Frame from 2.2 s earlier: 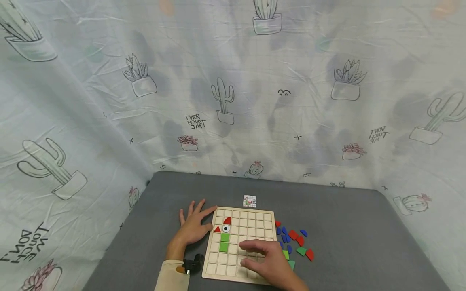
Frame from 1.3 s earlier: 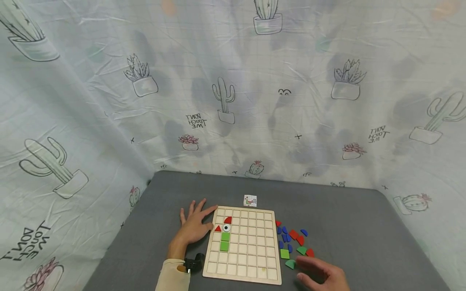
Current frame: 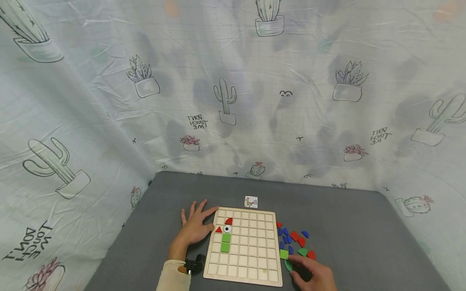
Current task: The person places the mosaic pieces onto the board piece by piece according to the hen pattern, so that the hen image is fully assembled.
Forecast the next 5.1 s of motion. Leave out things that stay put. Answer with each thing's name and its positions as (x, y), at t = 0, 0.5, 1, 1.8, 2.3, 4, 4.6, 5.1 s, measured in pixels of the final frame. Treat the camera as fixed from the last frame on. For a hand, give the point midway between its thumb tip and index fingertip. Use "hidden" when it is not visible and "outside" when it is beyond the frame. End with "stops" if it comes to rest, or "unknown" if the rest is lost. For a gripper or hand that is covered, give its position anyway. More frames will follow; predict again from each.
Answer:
dark green quarter-circle tile: (288, 265) (290, 265) (285, 264) (251, 264) (235, 259) (225, 257) stops
right hand: (286, 271) (287, 270) (284, 267) (250, 266) (233, 262) (217, 262) (233, 264) (268, 269)

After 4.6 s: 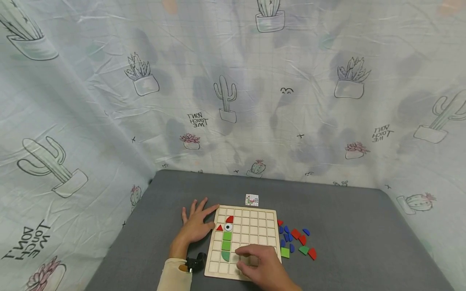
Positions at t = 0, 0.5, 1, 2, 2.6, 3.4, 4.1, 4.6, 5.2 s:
light green square tile: (285, 252) (285, 252) (285, 252) (285, 253) (285, 252) (278, 255) (253, 257) (240, 258) (235, 256)
right hand: (234, 262) (269, 267) (290, 268) (283, 253) (284, 254) (277, 257) (251, 260) (237, 260) (231, 259)

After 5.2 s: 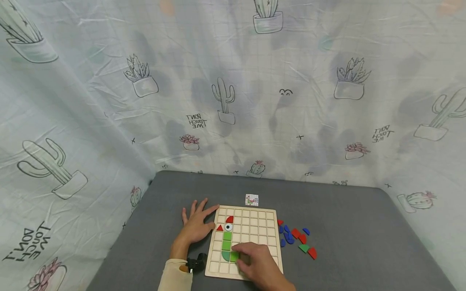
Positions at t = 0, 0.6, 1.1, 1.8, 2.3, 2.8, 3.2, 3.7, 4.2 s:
dark green quarter-circle tile: (304, 248) (304, 248) (303, 249) (302, 250) (296, 253) (293, 257) (288, 261) (285, 257) (285, 264)
right hand: (231, 259) (246, 256) (281, 254) (297, 253) (288, 255) (290, 262) (287, 265) (280, 259) (282, 267)

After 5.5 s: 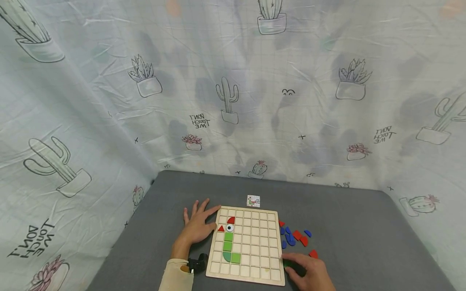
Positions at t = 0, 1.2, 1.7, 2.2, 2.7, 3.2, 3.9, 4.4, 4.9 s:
dark green quarter-circle tile: (288, 263) (257, 258) (249, 258) (246, 259) stops
right hand: (282, 266) (250, 261) (240, 263) (238, 263) (238, 262) (239, 261) (255, 259) (285, 260) (311, 262)

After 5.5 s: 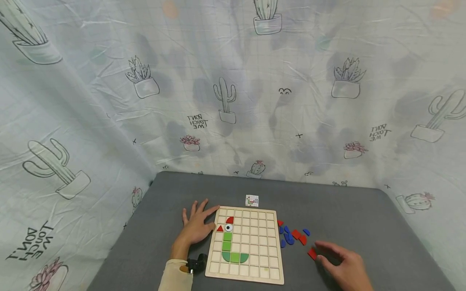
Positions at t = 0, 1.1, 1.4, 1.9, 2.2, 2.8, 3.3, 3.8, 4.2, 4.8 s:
red quarter-circle tile: (312, 255) (312, 262) (309, 259) (310, 259) (305, 256) (265, 248) (243, 246) (237, 245) stops
right hand: (314, 253) (312, 265) (305, 261) (307, 262) (302, 258) (262, 250) (239, 249) (232, 248) (232, 248) (245, 246)

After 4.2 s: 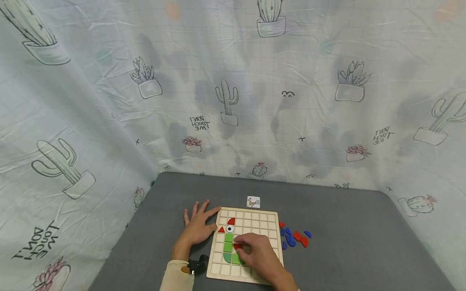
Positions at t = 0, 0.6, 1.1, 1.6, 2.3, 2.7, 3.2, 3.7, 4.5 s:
red quarter-circle tile: (305, 242) (305, 242) (305, 242) (304, 243) (306, 256) (304, 256) (299, 256) (280, 253) (256, 250)
right hand: (233, 249) (247, 247) (289, 243) (303, 245) (305, 257) (300, 258) (293, 258) (275, 255) (250, 253)

